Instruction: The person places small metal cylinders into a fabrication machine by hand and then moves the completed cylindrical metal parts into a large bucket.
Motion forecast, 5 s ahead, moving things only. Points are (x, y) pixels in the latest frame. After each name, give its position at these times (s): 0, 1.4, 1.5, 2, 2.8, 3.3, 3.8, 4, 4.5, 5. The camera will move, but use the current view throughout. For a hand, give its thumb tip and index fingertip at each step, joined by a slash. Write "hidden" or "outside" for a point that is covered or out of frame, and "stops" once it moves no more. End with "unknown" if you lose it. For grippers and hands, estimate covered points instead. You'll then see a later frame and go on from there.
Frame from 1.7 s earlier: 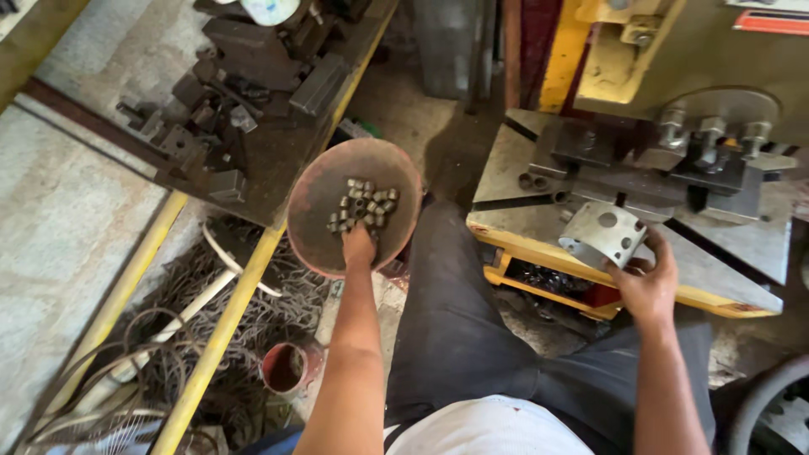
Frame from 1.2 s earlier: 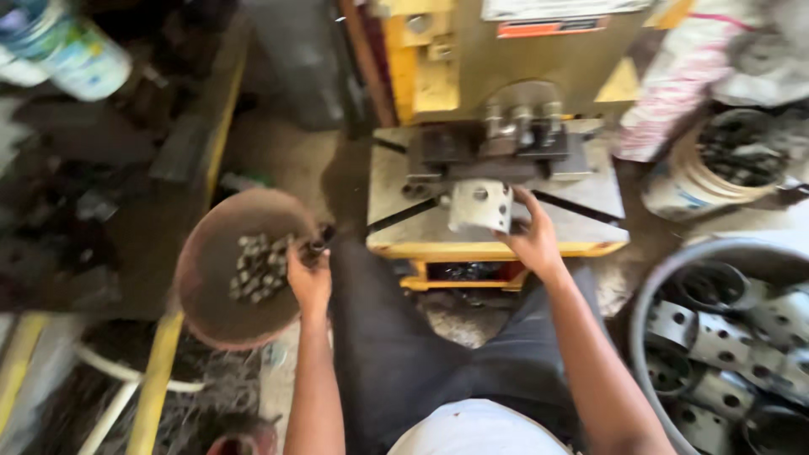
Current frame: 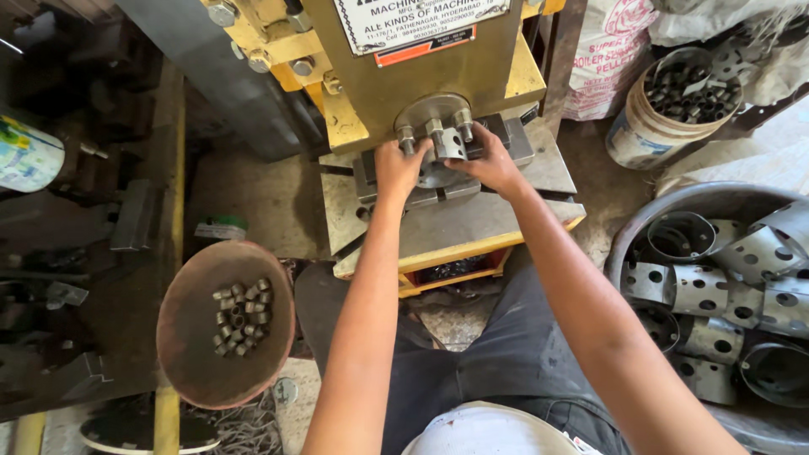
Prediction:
perforated metal cylinder: (442, 157) (443, 155) (443, 156) (440, 156) (438, 159) (443, 181) (412, 269) (417, 266) (440, 160) (440, 151)
small metal bushing: hidden hidden hidden hidden hidden hidden hidden hidden (285, 273) (411, 140)
left hand: (431, 143)/(415, 145) (430, 136)/(418, 138) (431, 136)/(418, 134) (361, 185)/(354, 155) (420, 189)/(395, 141) (432, 209)/(405, 175) (269, 322)/(253, 313) (265, 324)/(262, 316) (293, 278)/(279, 268) (415, 142)/(403, 133)
right hand: (448, 165)/(455, 130) (452, 156)/(456, 130) (454, 157)/(458, 131) (454, 157)/(461, 128) (455, 158)/(458, 134) (456, 212)/(471, 158) (434, 283)/(429, 243) (440, 281)/(439, 239) (460, 182)/(466, 137) (453, 158)/(460, 122)

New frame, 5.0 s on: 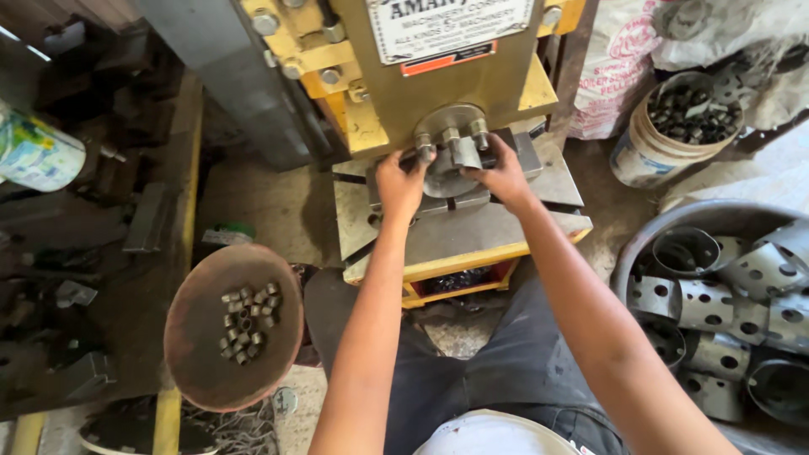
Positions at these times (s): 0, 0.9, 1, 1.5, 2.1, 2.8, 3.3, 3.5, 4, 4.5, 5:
perforated metal cylinder: (453, 166) (455, 169) (454, 168) (456, 166) (454, 165) (457, 161) (454, 245) (452, 254) stops
small metal bushing: hidden hidden hidden hidden hidden hidden hidden hidden hidden (332, 287) (445, 240)
left hand: (430, 155)/(418, 147) (442, 151)/(423, 159) (442, 152)/(425, 153) (445, 152)/(430, 156) (413, 189)/(401, 155) (438, 180)/(409, 147) (325, 284)/(306, 267) (271, 330)/(251, 319) (256, 344)/(243, 329) (337, 290)/(326, 276) (443, 251)/(438, 231)
right hand: (464, 173)/(472, 139) (462, 171)/(469, 141) (464, 170)/(470, 143) (465, 166)/(469, 141) (465, 165)/(470, 143) (466, 170)/(481, 133) (462, 262)/(475, 225) (463, 271)/(468, 234) (467, 276)/(478, 240) (461, 281)/(471, 238) (463, 279)/(473, 234)

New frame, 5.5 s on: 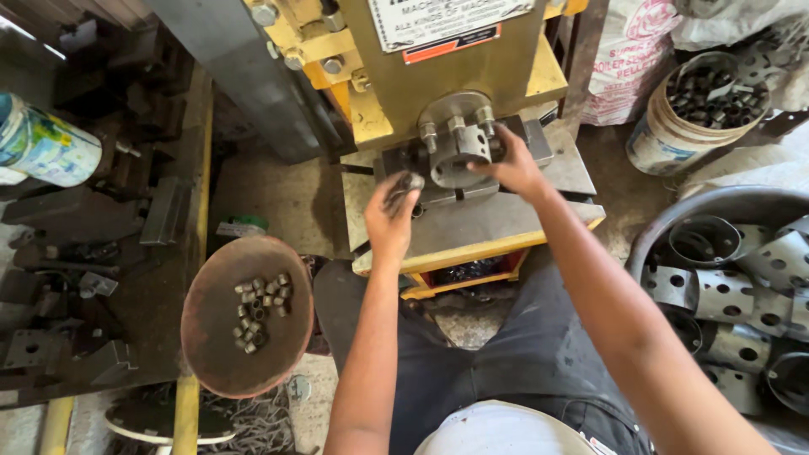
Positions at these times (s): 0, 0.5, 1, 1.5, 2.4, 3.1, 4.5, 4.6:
left hand: (416, 191)/(405, 173) (441, 139)/(430, 134) (444, 137)/(427, 136) (445, 138)/(429, 130) (445, 151)/(428, 137) (438, 174)/(410, 141) (498, 313)/(502, 292) (497, 315)/(500, 294)
right hand: (468, 169)/(480, 129) (460, 168)/(467, 134) (462, 162)/(467, 130) (466, 156)/(471, 129) (467, 155)/(470, 132) (464, 161)/(469, 126) (689, 321)/(734, 319) (661, 316)/(725, 317)

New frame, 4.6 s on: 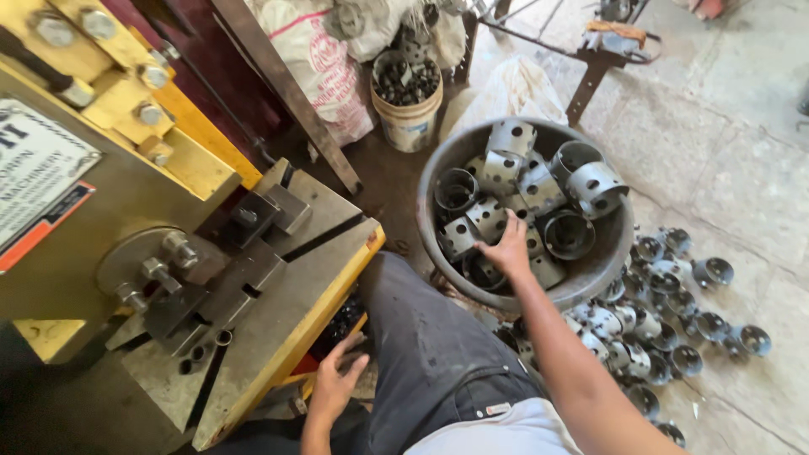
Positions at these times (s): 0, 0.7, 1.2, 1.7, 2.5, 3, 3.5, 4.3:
perforated metal cylinder: hidden (513, 205) (342, 328) (289, 409) (249, 293) (203, 260) (204, 262) (209, 257)
small metal bushing: hidden hidden hidden hidden outside (143, 307) hidden hidden
left hand: (366, 357)/(359, 334) (350, 364)/(341, 342) (357, 367)/(289, 328) outside/(222, 447) outside (151, 313)/(135, 309) (173, 258)/(176, 278) (183, 253)/(175, 268)
right hand: (478, 241)/(510, 209) (497, 229)/(527, 202) (376, 332)/(341, 281) (307, 406)/(270, 366) (273, 306)/(249, 257) (219, 260)/(204, 225) (218, 268)/(197, 229) (212, 255)/(198, 222)

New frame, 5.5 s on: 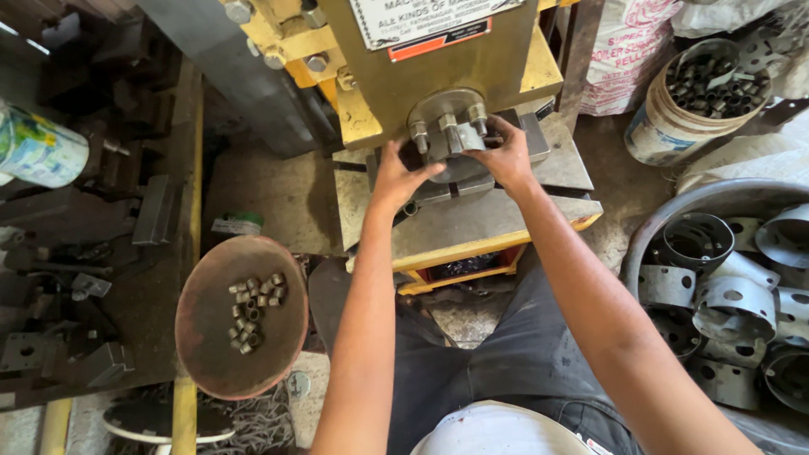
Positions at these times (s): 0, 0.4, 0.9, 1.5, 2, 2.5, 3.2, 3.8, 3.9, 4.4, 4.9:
perforated metal cylinder: (455, 153) (455, 153) (454, 152) (448, 210) (466, 259) (472, 266) (478, 267) (450, 161) (449, 159) (450, 159) (452, 166)
small metal bushing: hidden hidden hidden hidden hidden hidden (440, 244) (407, 174) (413, 156) hidden hidden
left hand: (443, 167)/(409, 137) (441, 169)/(399, 139) (439, 168)/(419, 141) (430, 245)/(405, 203) (271, 327)/(243, 317) (275, 337)/(256, 338) (439, 260)/(437, 229) (421, 184)/(408, 169) (423, 165)/(408, 151) (437, 147)/(419, 145) (433, 149)/(418, 151)
right hand: (464, 152)/(476, 121) (465, 151)/(475, 119) (465, 153)/(473, 122) (458, 239)/(465, 196) (482, 287)/(480, 250) (485, 292)/(491, 254) (488, 294)/(500, 250) (460, 170)/(469, 144) (460, 170)/(466, 145) (455, 169)/(468, 127) (460, 166)/(469, 129)

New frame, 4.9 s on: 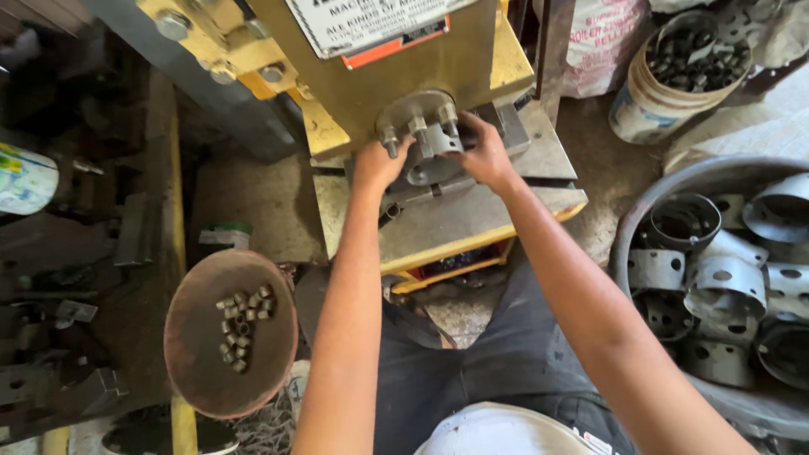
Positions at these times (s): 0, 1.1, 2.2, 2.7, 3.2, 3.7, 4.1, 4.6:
perforated metal cylinder: (434, 153) (436, 146) (434, 147) (435, 148) (439, 159) (467, 283) (481, 354) outside
left hand: (412, 137)/(398, 139) (420, 128)/(401, 133) (422, 168)/(395, 131) (420, 164)/(398, 132) (418, 177)/(399, 156) (376, 259)/(401, 234) (466, 346)/(459, 282) outside
right hand: (441, 153)/(447, 114) (443, 147)/(452, 115) (444, 145)/(452, 111) (454, 150)/(451, 111) (476, 166)/(460, 125) (482, 255)/(459, 235) (471, 327)/(459, 298) outside/(490, 440)

